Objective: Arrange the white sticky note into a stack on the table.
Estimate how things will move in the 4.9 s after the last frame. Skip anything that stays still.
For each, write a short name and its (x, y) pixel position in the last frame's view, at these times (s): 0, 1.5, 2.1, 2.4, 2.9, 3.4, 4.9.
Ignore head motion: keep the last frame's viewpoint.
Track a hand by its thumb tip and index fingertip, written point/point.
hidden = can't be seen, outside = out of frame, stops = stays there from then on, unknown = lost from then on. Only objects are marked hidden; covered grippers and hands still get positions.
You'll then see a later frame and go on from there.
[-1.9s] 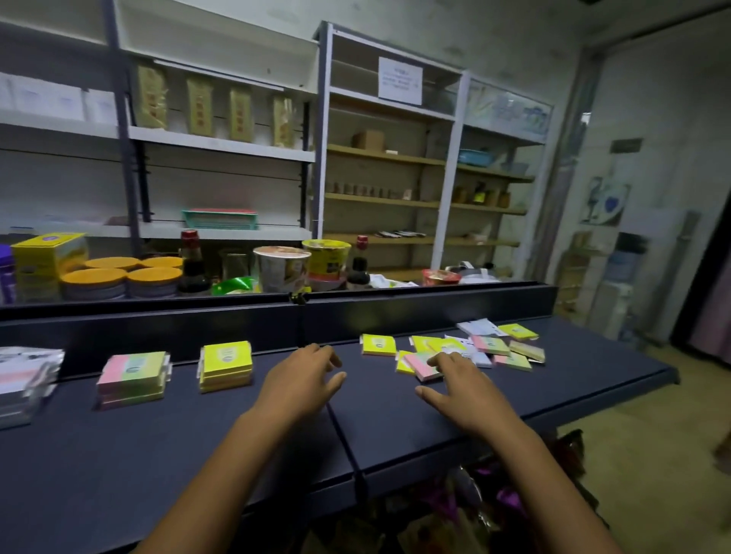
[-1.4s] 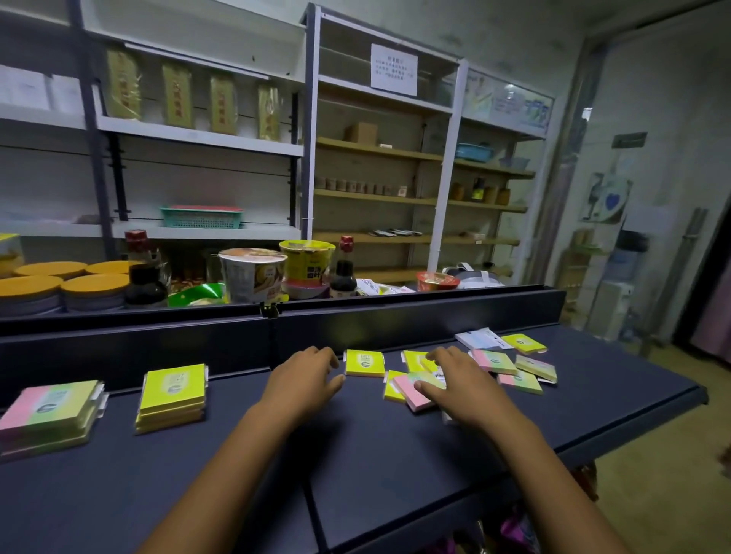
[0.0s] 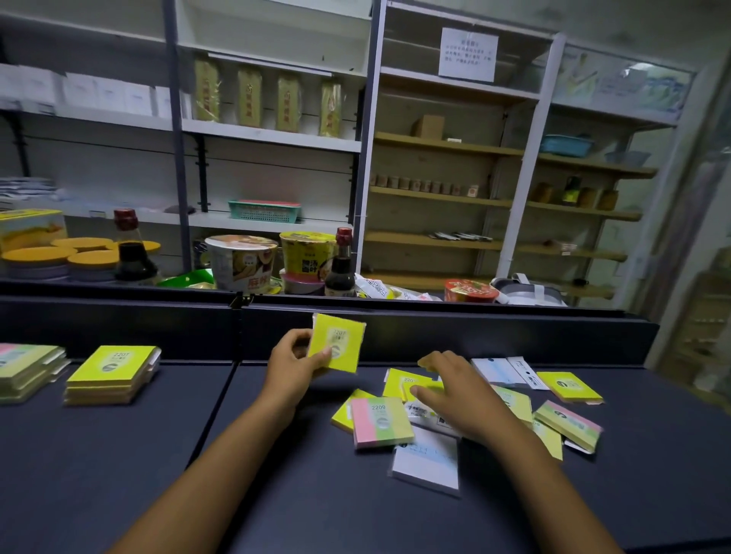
yellow sticky note pack: (337, 342) (144, 360) (1, 368) (82, 344) (114, 354) (119, 357) (119, 357)
pink and green sticky note pack: (380, 421) (295, 372) (141, 365) (155, 338) (161, 334) (124, 326) (0, 357)
left hand: (329, 351)/(321, 337) (123, 393)/(105, 355) outside (53, 358)/(51, 330) (87, 359)/(88, 338) (48, 349)/(57, 329) outside
right hand: (411, 382)/(417, 358) (289, 412)/(321, 343) (132, 400)/(137, 344) (149, 370)/(152, 320) (155, 361)/(164, 319) (114, 354)/(125, 309) outside/(3, 345)

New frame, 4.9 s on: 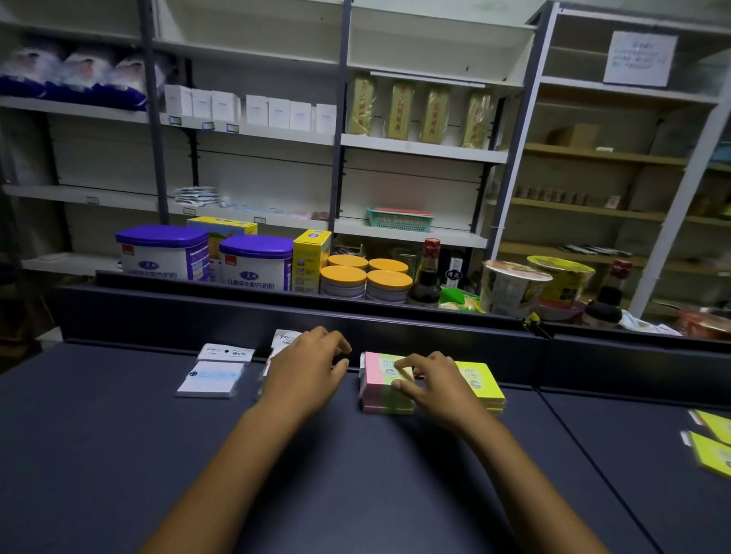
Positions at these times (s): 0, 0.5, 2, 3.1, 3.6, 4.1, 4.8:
left hand: (347, 352)/(349, 342) (439, 376)/(430, 359) outside outside outside outside outside
right hand: (393, 377)/(395, 361) (492, 391)/(499, 368) outside outside outside outside outside

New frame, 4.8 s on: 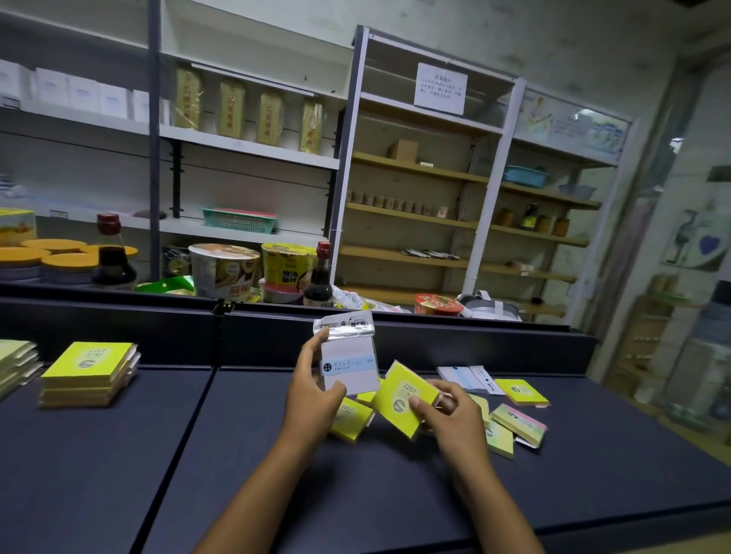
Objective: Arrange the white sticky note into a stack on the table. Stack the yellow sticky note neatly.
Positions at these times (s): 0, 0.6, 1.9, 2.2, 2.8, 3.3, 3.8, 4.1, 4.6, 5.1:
white sticky note pack with blue stripe: (348, 359) (181, 380) outside outside outside outside outside outside outside outside
yellow sticky note pack: (404, 399) (290, 398) (87, 351) stops
left hand: (340, 389)/(334, 333) (137, 413)/(129, 343) outside outside outside outside outside outside outside outside
right hand: (410, 403)/(421, 391) (307, 397)/(322, 378) (98, 339)/(114, 325) (100, 344)/(123, 332) outside outside outside outside outside outside

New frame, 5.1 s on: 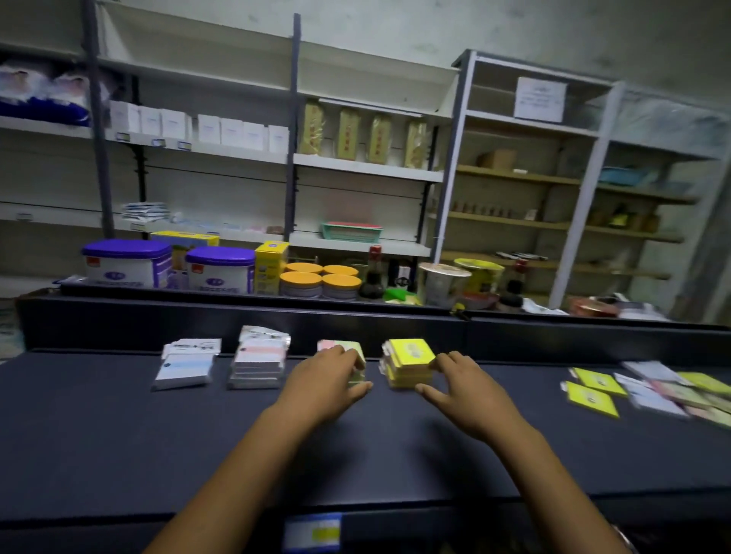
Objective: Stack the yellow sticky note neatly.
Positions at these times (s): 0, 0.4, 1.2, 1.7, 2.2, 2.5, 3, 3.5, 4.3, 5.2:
yellow sticky note pack: (591, 399) (591, 399) (591, 399) (591, 399) (589, 391) (584, 363) (577, 339) (577, 335) (525, 343) (396, 324)
yellow sticky note pack: (598, 382) (598, 382) (598, 382) (598, 382) (598, 382) (598, 382) (596, 381) (600, 374) (573, 368) (457, 333)
left hand: (372, 377)/(363, 361) (547, 428)/(524, 404) (619, 393)/(600, 381) (589, 390)/(569, 374) (597, 395)/(573, 373) (584, 364)/(572, 344) (572, 351)/(560, 320) (574, 348)/(559, 316) (520, 355)/(506, 317) (390, 341)/(377, 303)
right hand: (416, 380)/(428, 361) (600, 446)/(608, 423) (684, 415)/(692, 403) (661, 389)/(663, 379) (634, 381)/(634, 373) (620, 380)/(622, 373) (607, 387)/(607, 368) (604, 392)/(612, 360) (589, 377)/(597, 349) (467, 342)/(471, 316)

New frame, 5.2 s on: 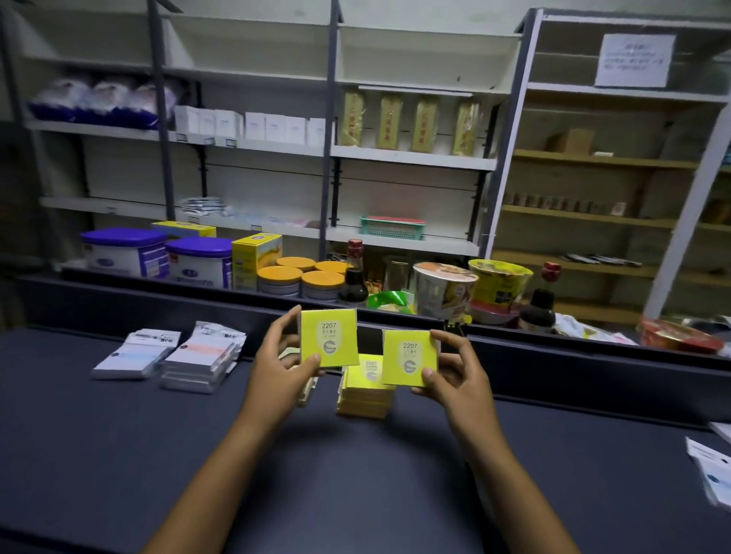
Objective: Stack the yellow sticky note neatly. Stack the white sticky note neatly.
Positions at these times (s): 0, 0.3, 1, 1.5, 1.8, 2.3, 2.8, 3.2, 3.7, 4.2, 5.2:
yellow sticky note pack: (329, 337) (325, 315) (335, 329) (365, 336) (371, 351) (372, 360) (371, 359) (363, 351) stops
yellow sticky note pack: (409, 358) (381, 348) (367, 366) (371, 370) hidden hidden hidden hidden hidden hidden hidden
white sticky note pack with blue stripe: (714, 473) (714, 473) (714, 473) (714, 473) (714, 473) (714, 473) (714, 473) (714, 473) (714, 473) (714, 473) (722, 490)
left hand: (315, 358)/(301, 309) (311, 334)/(297, 291) (319, 345)/(303, 304) (351, 345)/(337, 307) (359, 355)/(344, 317) (360, 357)/(345, 327) (361, 357)/(353, 335) (444, 386)/(444, 373) (709, 504)/(682, 468) outside outside/(719, 462)
right hand: (424, 371)/(429, 336) (395, 355)/(398, 327) (380, 367)/(382, 348) (416, 373)/(425, 351) (416, 374)/(426, 352) (412, 378)/(420, 357) (414, 385)/(424, 362) (480, 414)/(491, 390) outside outside outside

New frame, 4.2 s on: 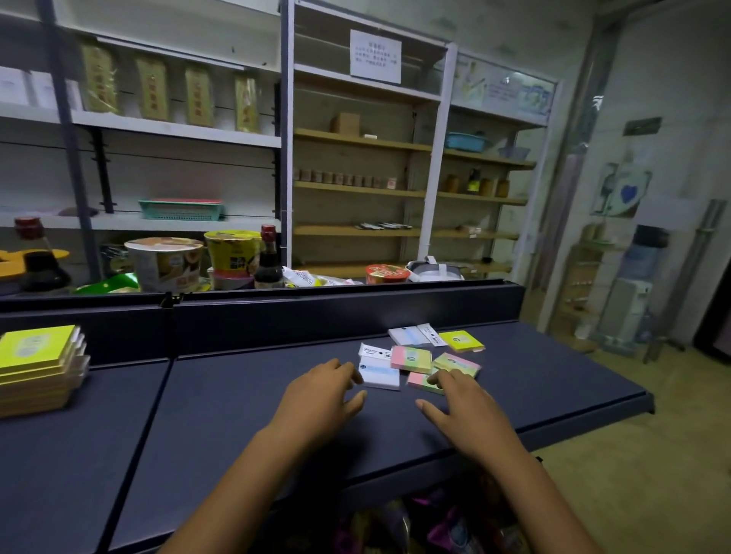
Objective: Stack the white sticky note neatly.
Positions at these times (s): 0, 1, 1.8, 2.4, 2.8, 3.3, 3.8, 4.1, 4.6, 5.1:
white sticky note pack with blue stripe: (378, 369) (372, 374) (367, 318) (361, 311) (349, 308) (251, 348) (116, 391) outside outside outside
pink and green sticky note pack: (411, 359) (411, 359) (411, 358) (411, 356) (408, 337) (350, 357) (261, 388) (181, 410) outside outside
left hand: (367, 384)/(362, 371) (374, 389)/(366, 354) (372, 346)/(359, 297) (370, 339)/(352, 290) (359, 338)/(335, 286) (255, 387)/(220, 321) (109, 450)/(53, 368) outside outside outside
right hand: (417, 395)/(427, 373) (426, 347)/(431, 337) (410, 359)/(418, 335) (409, 370)/(421, 347) (406, 362)/(418, 323) (350, 385)/(367, 332) (262, 422)/(277, 367) (184, 449)/(200, 383) outside outside

